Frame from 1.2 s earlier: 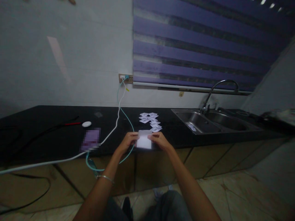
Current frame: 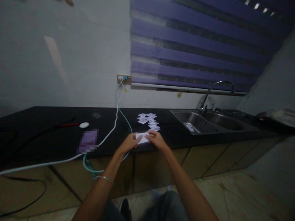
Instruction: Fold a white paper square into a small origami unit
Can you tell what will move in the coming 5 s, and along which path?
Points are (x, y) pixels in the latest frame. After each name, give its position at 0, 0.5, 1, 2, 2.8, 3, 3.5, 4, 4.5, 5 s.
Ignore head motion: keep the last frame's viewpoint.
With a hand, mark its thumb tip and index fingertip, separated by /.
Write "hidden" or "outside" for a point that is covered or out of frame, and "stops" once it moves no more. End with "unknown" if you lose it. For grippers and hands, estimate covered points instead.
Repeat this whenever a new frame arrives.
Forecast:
left hand: (144, 136)/(142, 140) (141, 134)/(141, 142) (141, 135)/(141, 142) (142, 136)/(141, 142) (140, 137)/(139, 140) (139, 135)/(139, 138) (139, 135)/(139, 134) (141, 136)/(142, 134) (144, 139)/(145, 135) (143, 137)/(145, 135)
right hand: (146, 136)/(146, 135) (145, 139)/(150, 140) (145, 141)/(147, 138) (145, 138)/(145, 141) (145, 138)/(144, 138) (141, 143)/(144, 130) (142, 142)/(141, 137) (147, 135)/(144, 134) stops

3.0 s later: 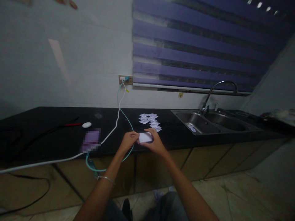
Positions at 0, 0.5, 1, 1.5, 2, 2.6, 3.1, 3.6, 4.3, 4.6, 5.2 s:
left hand: (140, 135)/(140, 138) (140, 135)/(140, 134) (142, 136)/(143, 134) (145, 139)/(147, 135) (144, 137)/(146, 135) (142, 136)/(143, 136) (143, 138)/(143, 137) (142, 137)/(142, 137) (144, 133)/(141, 142) (142, 135)/(142, 140) (145, 139)/(145, 143)
right hand: (142, 143)/(145, 130) (143, 142)/(143, 137) (149, 135)/(145, 134) (149, 135)/(146, 133) (150, 135)/(147, 134) (146, 135)/(149, 130) (146, 140)/(147, 134) (146, 141)/(146, 137) (149, 137)/(148, 137) (147, 140)/(144, 136) (146, 136)/(146, 134)

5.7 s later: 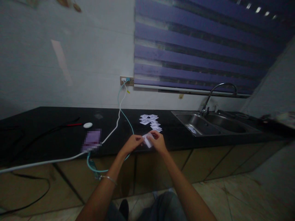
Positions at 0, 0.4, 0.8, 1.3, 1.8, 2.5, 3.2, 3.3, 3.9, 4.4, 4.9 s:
white paper square: (147, 140) (143, 140) (142, 140) (142, 141) (142, 142) (145, 143) (145, 142) (144, 141) (145, 144) (145, 145) (148, 145)
left hand: (145, 138)/(145, 144) (142, 136)/(142, 142) (142, 135)/(140, 141) (142, 134)/(141, 140) (140, 134)/(141, 140) (145, 138)/(146, 141) (145, 138)/(143, 146) (144, 138)/(142, 146) (144, 136)/(145, 136) (145, 136)/(144, 138) (144, 136)/(145, 141)
right hand: (148, 136)/(148, 134) (146, 140)/(143, 138) (145, 141)/(142, 138) (144, 142)/(141, 139) (145, 138)/(143, 135) (145, 139)/(145, 138) (146, 137)/(145, 137) (146, 137)/(145, 135) (145, 139)/(143, 138) (145, 140)/(144, 138) (147, 140)/(147, 136)

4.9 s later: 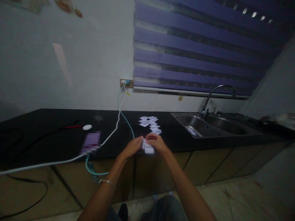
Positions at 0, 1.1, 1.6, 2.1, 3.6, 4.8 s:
white paper square: (147, 147) (142, 145) (142, 149) (144, 146) (141, 135) (145, 144)
right hand: (147, 142)/(146, 138) (146, 137)/(144, 140) (144, 143)/(144, 142) (146, 139)/(146, 140) (142, 144)/(144, 132) (146, 144)/(146, 141)

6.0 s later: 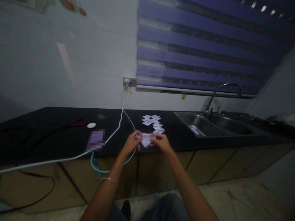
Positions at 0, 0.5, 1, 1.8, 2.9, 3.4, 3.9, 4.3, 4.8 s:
left hand: (144, 138)/(143, 137) (143, 137)/(143, 137) (140, 138)/(140, 132) (146, 137)/(144, 144) (144, 136)/(145, 138) (143, 135)/(144, 134) (144, 135)/(144, 138) (143, 135)/(142, 141) (143, 134)/(143, 133)
right hand: (151, 140)/(150, 136) (151, 139)/(150, 137) (152, 138)/(151, 136) (153, 134)/(152, 132) stops

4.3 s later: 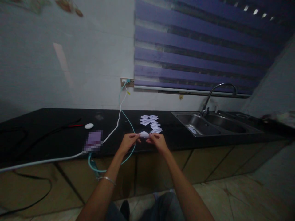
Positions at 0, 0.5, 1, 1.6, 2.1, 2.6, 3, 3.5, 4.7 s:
left hand: (140, 134)/(141, 140) (140, 134)/(141, 133) (140, 134)/(142, 133) (145, 138)/(144, 141) (143, 137)/(145, 141) (139, 131)/(141, 133) (140, 134)/(140, 136) (140, 135)/(139, 134) (142, 135)/(140, 143)
right hand: (150, 135)/(148, 137) (151, 134)/(148, 136) (150, 134)/(150, 131) (147, 135)/(147, 137) (149, 136)/(148, 136) (153, 131)/(150, 131) (150, 134)/(145, 136) (146, 140)/(145, 139) (148, 136)/(146, 135)

